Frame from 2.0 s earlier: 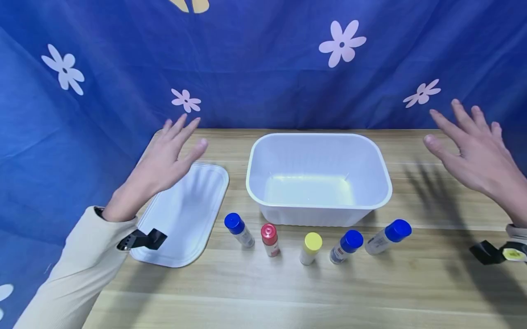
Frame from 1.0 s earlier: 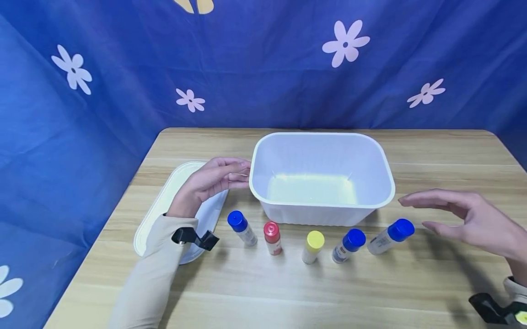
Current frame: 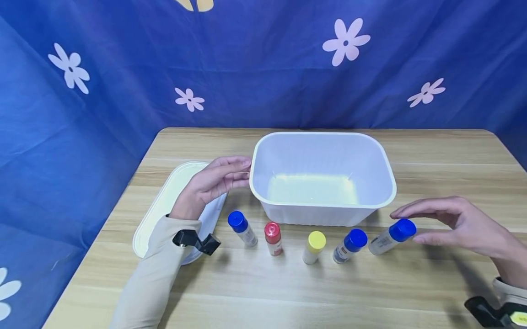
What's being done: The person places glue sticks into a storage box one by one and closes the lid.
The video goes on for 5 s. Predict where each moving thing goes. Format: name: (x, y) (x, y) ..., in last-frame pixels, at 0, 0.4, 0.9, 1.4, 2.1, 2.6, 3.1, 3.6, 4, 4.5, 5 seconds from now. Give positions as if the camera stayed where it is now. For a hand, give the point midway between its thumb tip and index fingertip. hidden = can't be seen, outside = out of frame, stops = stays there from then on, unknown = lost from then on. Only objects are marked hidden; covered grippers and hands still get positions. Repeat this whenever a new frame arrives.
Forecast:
clear glue stick with blue cap: (393, 236) (393, 236) (392, 236) (396, 225) (415, 199) (418, 183) (420, 174) (392, 163) (374, 162) (359, 159) (352, 156)
right hand: (397, 228) (395, 231) (387, 231) (394, 218) (415, 187) (416, 166) (418, 150) (393, 144) (374, 148) (354, 147) (345, 144)

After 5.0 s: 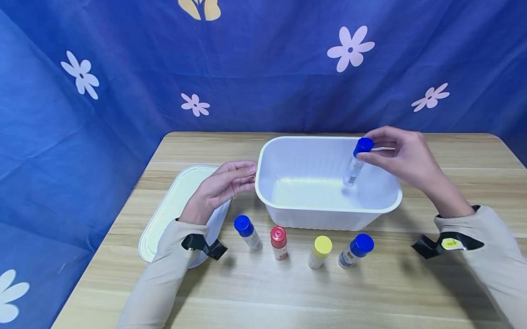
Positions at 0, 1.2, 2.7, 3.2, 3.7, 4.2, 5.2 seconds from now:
right hand: (349, 150) (341, 157) (364, 158) (377, 176) (373, 201) (370, 229) (347, 247)

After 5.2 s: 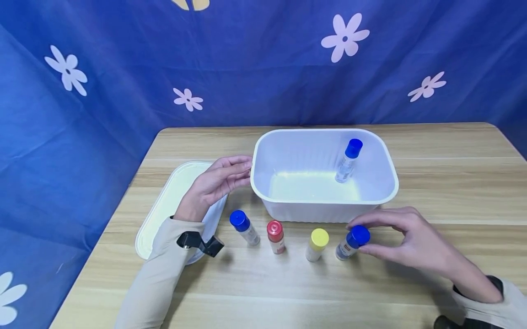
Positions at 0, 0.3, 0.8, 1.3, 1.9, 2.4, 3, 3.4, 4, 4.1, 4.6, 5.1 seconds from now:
white labeled glue stick with blue cap: (352, 242) (353, 242) (353, 242) (353, 239) (348, 217) (329, 196) (302, 166) (285, 169) (275, 185) (275, 186) (278, 191) (280, 191)
right hand: (343, 241) (343, 239) (344, 239) (346, 236) (344, 213) (321, 188) (292, 152) (273, 158) (255, 178) (256, 180) (260, 186) (261, 186)

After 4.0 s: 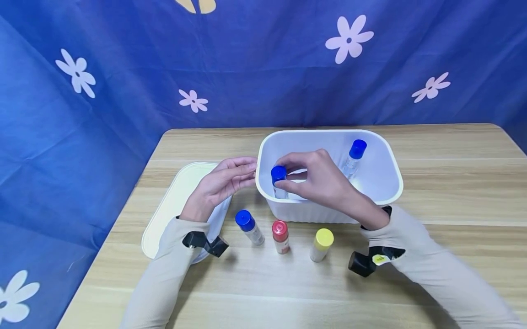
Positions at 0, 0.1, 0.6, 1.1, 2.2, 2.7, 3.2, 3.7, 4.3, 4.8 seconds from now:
glue stick with yellow cap: (321, 245) (321, 245) (321, 245) (321, 245) (321, 245) (321, 245) (321, 246) (322, 244) (327, 238) (338, 229)
right hand: (261, 178) (261, 180) (265, 186) (266, 186) (323, 187) (318, 242) (304, 246) (303, 243) (311, 239) (325, 225)

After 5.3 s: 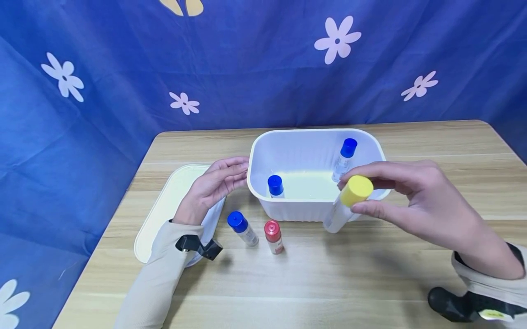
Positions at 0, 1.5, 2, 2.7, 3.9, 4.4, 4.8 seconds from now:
glue stick with yellow cap: (348, 204) (374, 165) (360, 177) (356, 186) stops
right hand: (340, 197) (371, 157) (351, 168) (346, 179) (344, 185) (343, 183) (345, 175)

